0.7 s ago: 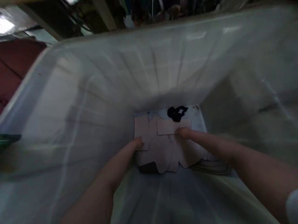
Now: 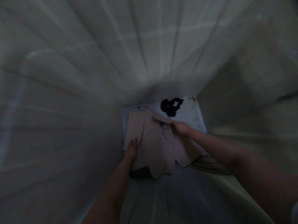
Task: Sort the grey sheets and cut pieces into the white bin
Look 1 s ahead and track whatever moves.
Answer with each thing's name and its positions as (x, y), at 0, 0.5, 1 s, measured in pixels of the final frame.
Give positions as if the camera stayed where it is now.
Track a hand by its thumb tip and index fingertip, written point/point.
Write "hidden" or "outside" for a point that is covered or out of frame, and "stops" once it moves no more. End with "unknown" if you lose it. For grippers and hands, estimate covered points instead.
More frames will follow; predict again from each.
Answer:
stack of grey rectangular cut pieces: (134, 129) (141, 130) hidden
bundle of narrow grey cut pieces: (165, 120) (166, 129) (157, 142)
left hand: (138, 151)/(137, 139) (144, 139)/(142, 136) unknown
right hand: (174, 129)/(174, 125) (164, 128)/(164, 124) (165, 131)/(166, 131)

